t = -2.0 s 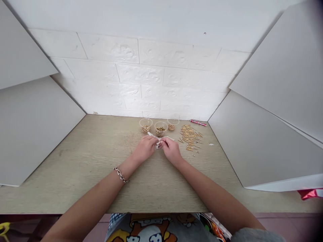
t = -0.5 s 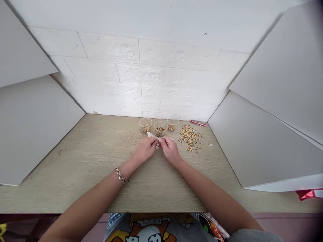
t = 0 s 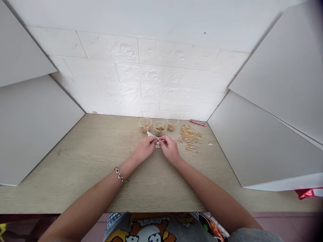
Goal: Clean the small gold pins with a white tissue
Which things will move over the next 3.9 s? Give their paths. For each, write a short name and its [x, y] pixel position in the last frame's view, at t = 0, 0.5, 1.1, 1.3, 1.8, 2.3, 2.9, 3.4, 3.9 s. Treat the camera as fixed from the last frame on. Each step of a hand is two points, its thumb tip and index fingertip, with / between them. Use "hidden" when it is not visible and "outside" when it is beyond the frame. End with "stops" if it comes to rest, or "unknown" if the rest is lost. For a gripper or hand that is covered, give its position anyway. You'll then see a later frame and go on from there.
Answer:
right hand: [160, 141]/[158, 141] [160, 141]/[158, 141] [160, 141]/[157, 141] [162, 138]/[160, 140] [169, 132]/[170, 140] [168, 133]/[165, 139] [161, 140]/[161, 139] [161, 140]/[159, 140] [161, 142]/[159, 142]

